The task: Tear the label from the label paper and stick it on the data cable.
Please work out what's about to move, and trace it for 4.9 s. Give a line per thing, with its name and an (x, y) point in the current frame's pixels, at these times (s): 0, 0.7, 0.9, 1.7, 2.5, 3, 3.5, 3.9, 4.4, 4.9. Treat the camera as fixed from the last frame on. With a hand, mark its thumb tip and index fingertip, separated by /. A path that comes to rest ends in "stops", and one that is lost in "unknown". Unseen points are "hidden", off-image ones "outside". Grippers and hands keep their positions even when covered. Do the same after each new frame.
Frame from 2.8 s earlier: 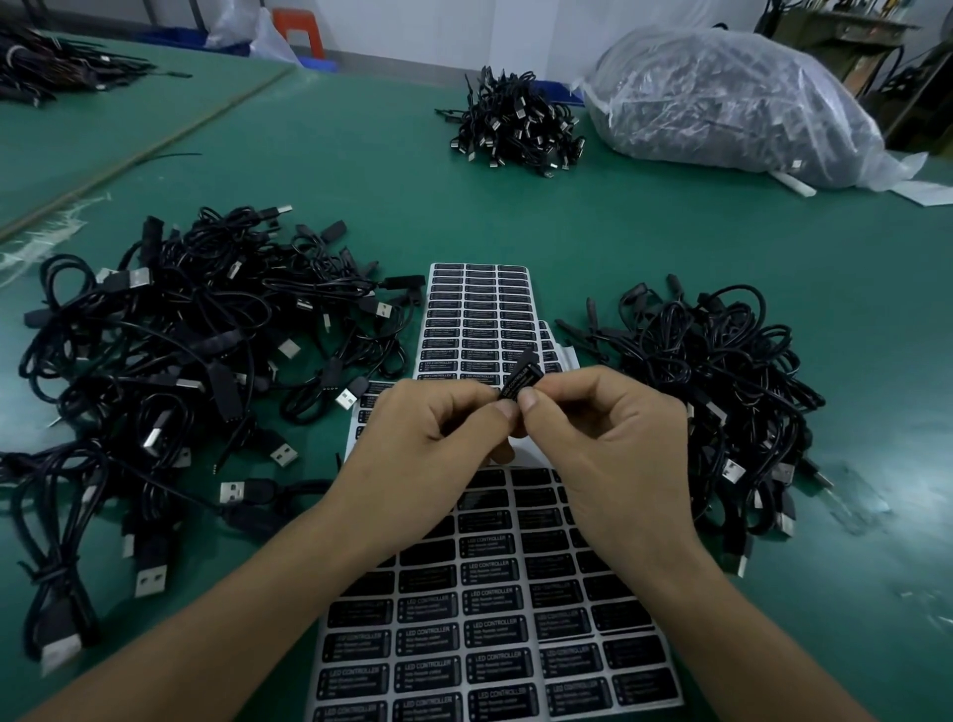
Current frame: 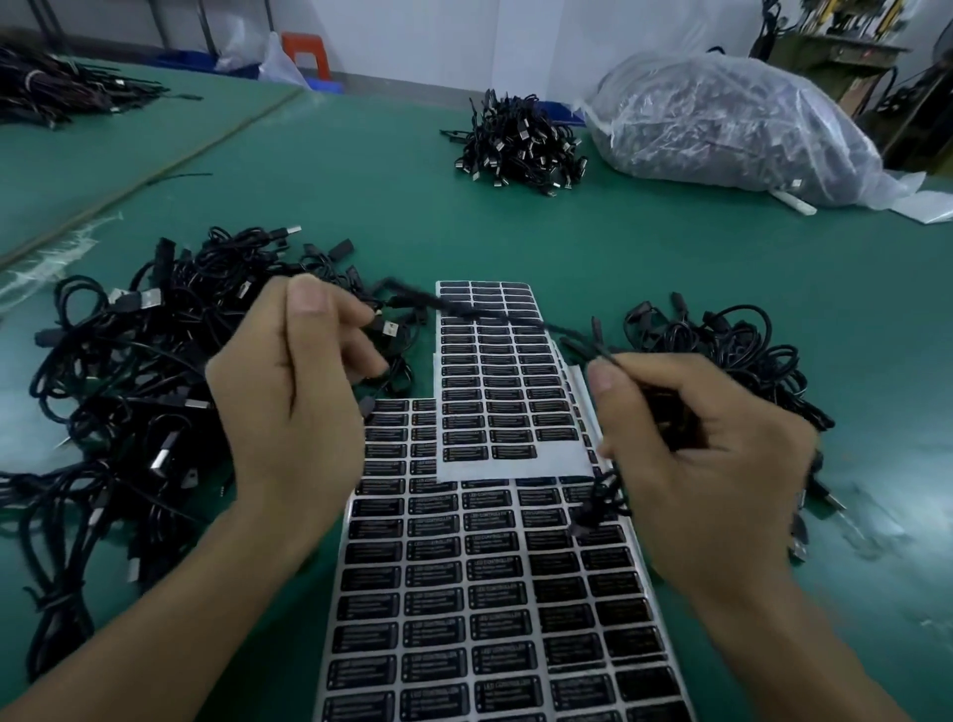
black USB cable: hidden hidden hidden (316, 291) (600, 416) (505, 482) (326, 354) (511, 418) (507, 407) (489, 387)
small sheet of black labels: (502, 372) (502, 372) (502, 372) (504, 371) (509, 369) (509, 369) (510, 370) (507, 365) (511, 336) (533, 347)
left hand: (305, 293)/(357, 333) (397, 388)/(367, 371) (387, 382)/(362, 389) (253, 269)/(276, 292) (457, 382)/(476, 382) (376, 303)/(426, 331) (314, 265)/(331, 285) (518, 425)/(509, 431) (513, 410)/(503, 429) (504, 395)/(510, 398)
right hand: (604, 359)/(592, 359) (686, 357)/(714, 321) (616, 378)/(613, 368) (510, 446)/(490, 426) (555, 404)/(561, 389) (464, 503)/(451, 443) (523, 442)/(568, 369) (523, 444)/(561, 379) (543, 434)/(541, 387) (545, 428)/(574, 371)

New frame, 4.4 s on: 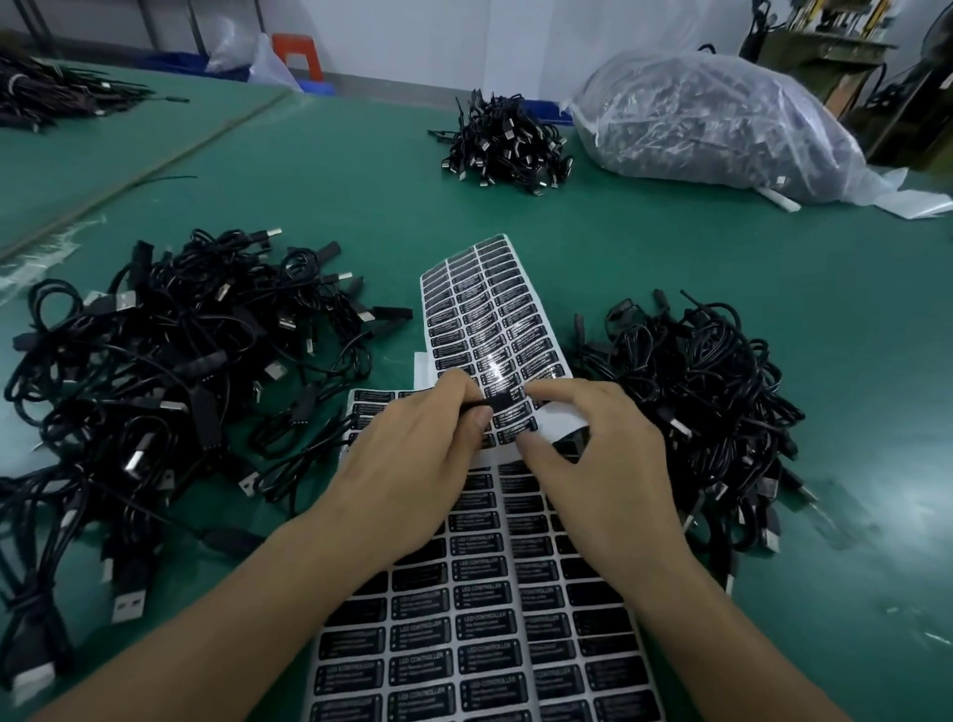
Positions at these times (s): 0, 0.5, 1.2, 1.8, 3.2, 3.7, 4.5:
black USB cable: (484, 405) (464, 385) (460, 405) (452, 409) (410, 378) (417, 380) (428, 380)
small sheet of black labels: (488, 335) (509, 346) (492, 356) (485, 360) stops
small black label: hidden hidden hidden hidden (490, 434) (494, 425) (518, 393)
left hand: (489, 408)/(480, 427) (478, 394)/(485, 397) (509, 440)/(472, 425) (514, 437)/(451, 438) (469, 407)/(409, 415) (478, 404)/(417, 416) (494, 393)/(451, 417)
right hand: (521, 432)/(519, 385) (522, 426)/(549, 369) (514, 429)/(530, 410) (511, 426)/(522, 414) (472, 448)/(502, 443) (481, 436)/(493, 439) (528, 391)/(516, 398)

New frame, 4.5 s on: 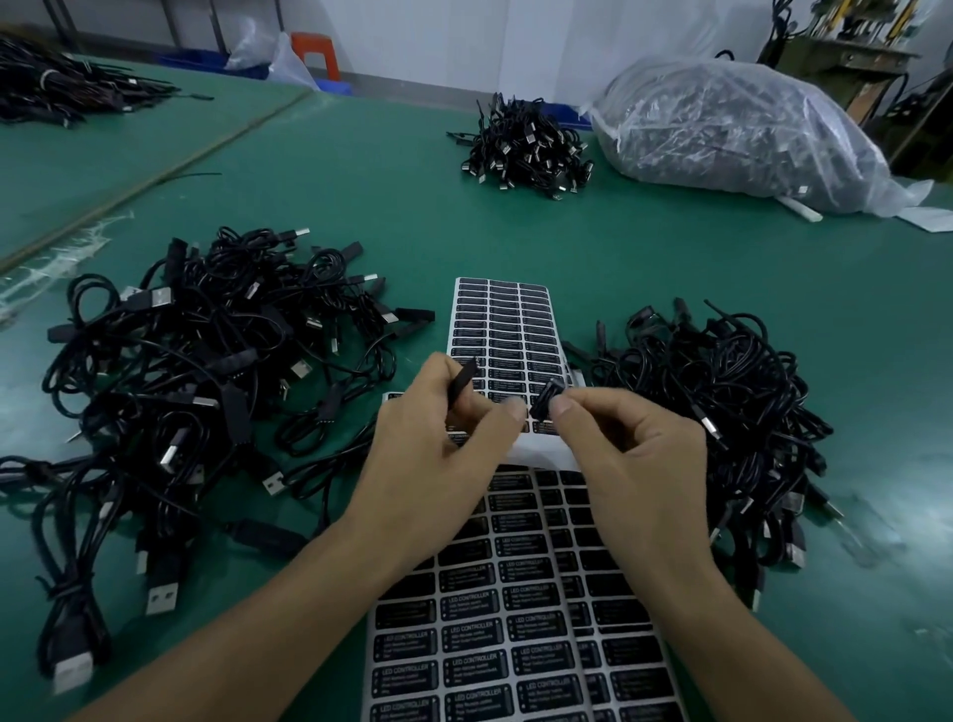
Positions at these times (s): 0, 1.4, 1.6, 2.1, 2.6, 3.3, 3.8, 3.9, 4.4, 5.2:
black USB cable: (459, 384) (521, 417) (519, 412) stops
left hand: (523, 399)/(481, 421) (525, 430)/(549, 437) (524, 422)/(538, 441) (532, 424)/(539, 452) (528, 420)/(543, 437) (521, 416)/(539, 433) (523, 414)/(534, 439) (523, 414)/(534, 442) (525, 421)/(542, 441) (529, 418)/(545, 437)
right hand: (556, 397)/(545, 404) (549, 395)/(540, 393) (549, 399)/(539, 397) (542, 403)/(540, 395) (540, 403)/(536, 397) (544, 405)/(538, 397) (540, 404)/(536, 398) stops

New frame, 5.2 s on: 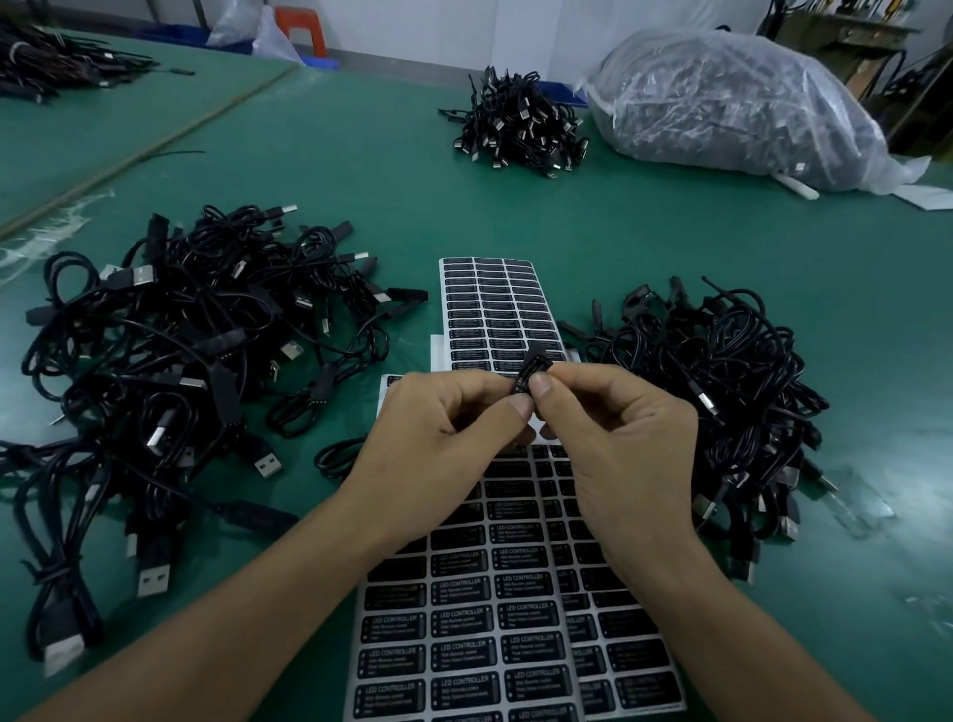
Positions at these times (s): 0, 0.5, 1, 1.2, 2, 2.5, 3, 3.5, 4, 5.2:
black USB cable: (520, 387) (517, 383) (517, 383) (517, 383) (513, 388) (525, 381) (518, 363) (526, 374) (524, 381) (524, 383)
left hand: (525, 395)/(541, 414) (511, 393)/(533, 415) (509, 395)/(535, 410) (512, 396)/(538, 412) (526, 395)/(540, 424) (522, 389)/(544, 414) (510, 382)/(539, 390) (517, 391)/(553, 365) (527, 400)/(555, 374) (528, 400)/(548, 384)
right hand: (533, 379)/(536, 369) (527, 384)/(527, 374) (527, 385)/(526, 380) (523, 388)/(525, 383) (523, 379)/(549, 330) (536, 381)/(531, 364) (545, 372)/(540, 361) (542, 374)/(587, 320) (538, 376)/(588, 348) (533, 380)/(584, 365)

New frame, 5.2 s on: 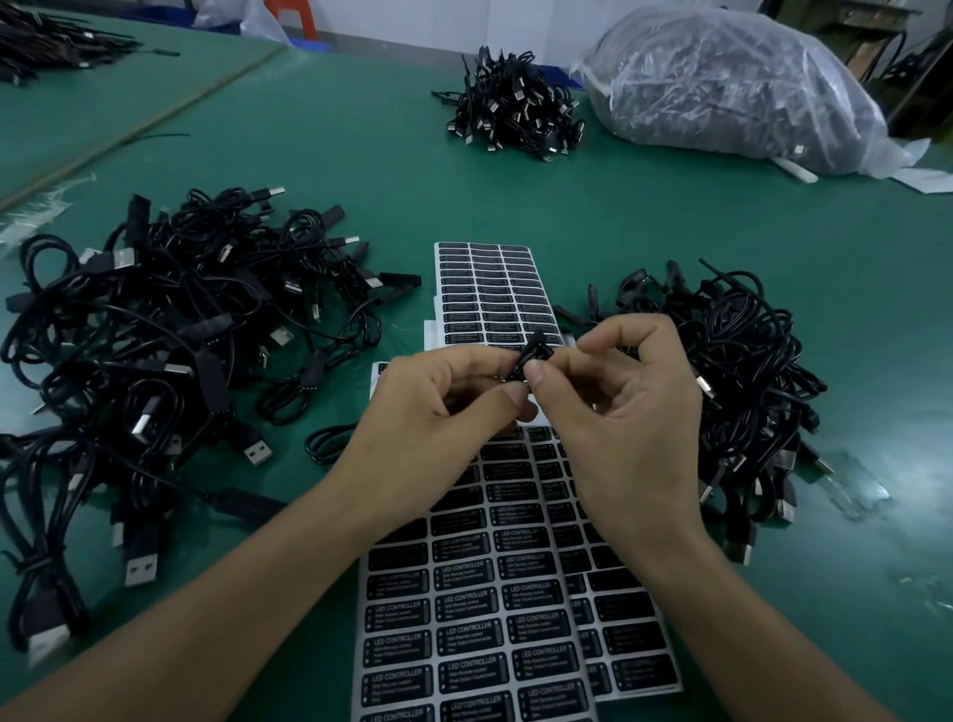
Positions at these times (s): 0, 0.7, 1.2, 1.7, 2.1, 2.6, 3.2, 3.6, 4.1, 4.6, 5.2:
left hand: (523, 385)/(542, 369) (512, 386)/(524, 391) (517, 383)/(526, 393) (517, 383)/(531, 379) (513, 374)/(525, 344) (514, 376)/(534, 344) (512, 383)/(543, 353) (515, 387)/(546, 360) (520, 390)/(549, 363) (522, 389)/(548, 367) (516, 381)/(538, 380)
right hand: (527, 364)/(579, 348) (522, 373)/(570, 377) (520, 367)/(552, 321) (532, 369)/(521, 342) (522, 370)/(508, 361) (534, 363)/(563, 294) (540, 359)/(574, 311) (532, 365)/(565, 318) (528, 366)/(570, 329) (525, 361)/(568, 332) (518, 368)/(569, 345)

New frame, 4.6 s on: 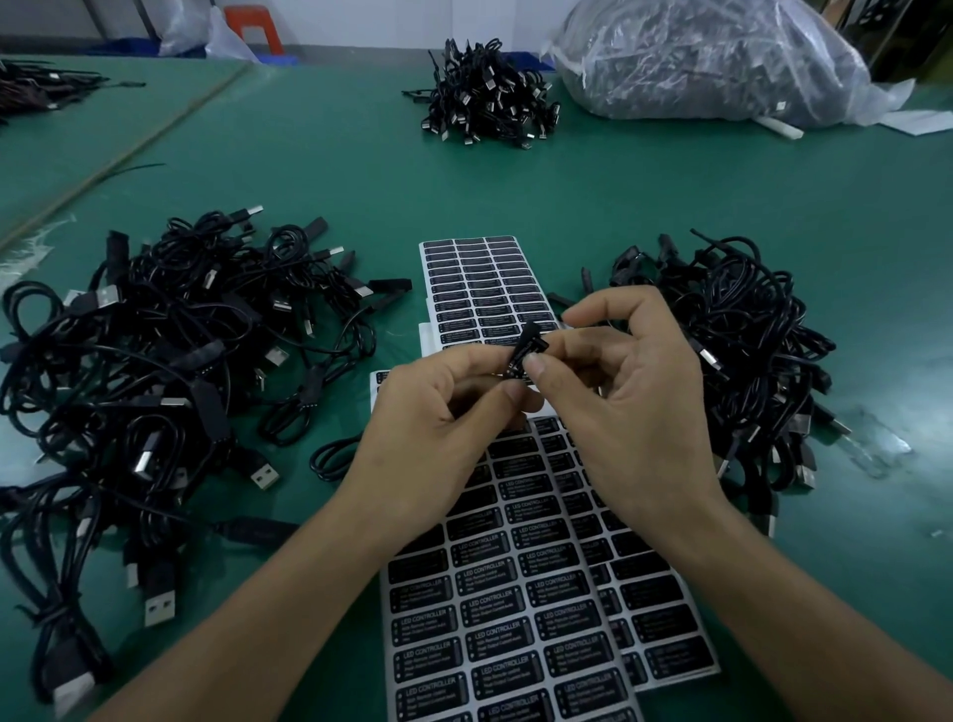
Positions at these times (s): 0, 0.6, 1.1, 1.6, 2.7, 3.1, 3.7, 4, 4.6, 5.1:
black USB cable: (517, 359) (516, 353) (517, 356) (517, 357) (504, 341) (499, 382) (681, 324) (730, 317) stops
black USB cable: hidden hidden hidden hidden hidden hidden hidden (340, 353) (344, 346) (373, 367)
left hand: (523, 383)/(547, 358) (516, 376)/(539, 373) (513, 380)/(530, 383) (503, 379)/(526, 382) (486, 337)/(482, 325) (510, 344)/(484, 358) (364, 307)/(368, 319) (370, 353)/(329, 337) (360, 335)/(339, 339) (368, 351)/(348, 353)
right hand: (523, 355)/(563, 320) (517, 363)/(566, 333) (513, 372)/(551, 344) (515, 364)/(573, 307) (494, 393)/(505, 302) (489, 384)/(482, 356) (689, 272)/(681, 276) (751, 272)/(761, 234) (520, 399)/(515, 397) (517, 403)/(512, 402)

